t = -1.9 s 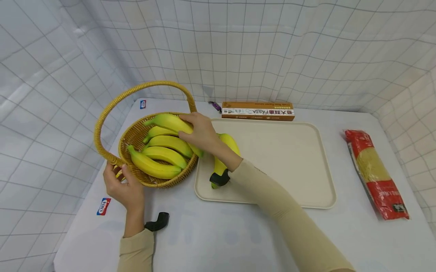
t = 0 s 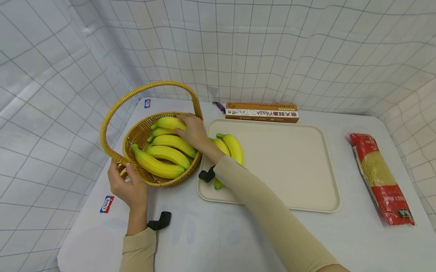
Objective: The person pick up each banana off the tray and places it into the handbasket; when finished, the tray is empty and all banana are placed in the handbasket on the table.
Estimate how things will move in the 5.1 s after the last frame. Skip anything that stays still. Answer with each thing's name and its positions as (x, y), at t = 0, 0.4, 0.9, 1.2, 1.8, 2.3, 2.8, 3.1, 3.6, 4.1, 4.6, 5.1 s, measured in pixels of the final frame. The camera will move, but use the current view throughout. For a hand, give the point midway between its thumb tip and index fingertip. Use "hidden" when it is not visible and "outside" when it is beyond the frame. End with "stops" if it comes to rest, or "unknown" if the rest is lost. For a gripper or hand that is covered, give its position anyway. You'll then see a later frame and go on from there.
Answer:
yellow banana: (236, 151) (236, 151) (236, 151) (236, 151) (236, 151) (236, 151) (238, 157) (238, 157) (241, 149) (222, 138) (182, 128) (169, 129)
right hand: (168, 122) (176, 130) (227, 131) (236, 132) (232, 140) (231, 144) (228, 147) (229, 147) (234, 139) (214, 129) (173, 121) (160, 123)

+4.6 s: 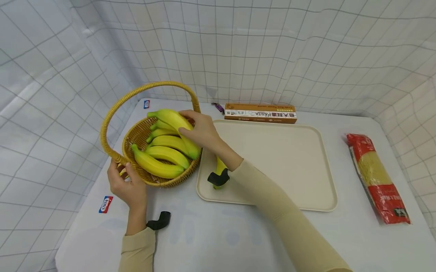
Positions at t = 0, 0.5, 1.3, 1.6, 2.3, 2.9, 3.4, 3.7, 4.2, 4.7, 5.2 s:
yellow banana: (183, 127) (169, 128) (172, 137) (172, 137) (177, 138) stops
yellow banana: (221, 164) (221, 164) (221, 164) (221, 164) (221, 164) (221, 164) (221, 164) (229, 163) (233, 157) (218, 141) (167, 133)
right hand: (173, 121) (160, 124) (163, 134) (163, 134) (189, 132) (224, 135) (214, 148) (212, 151) (220, 146) (202, 130) (155, 130)

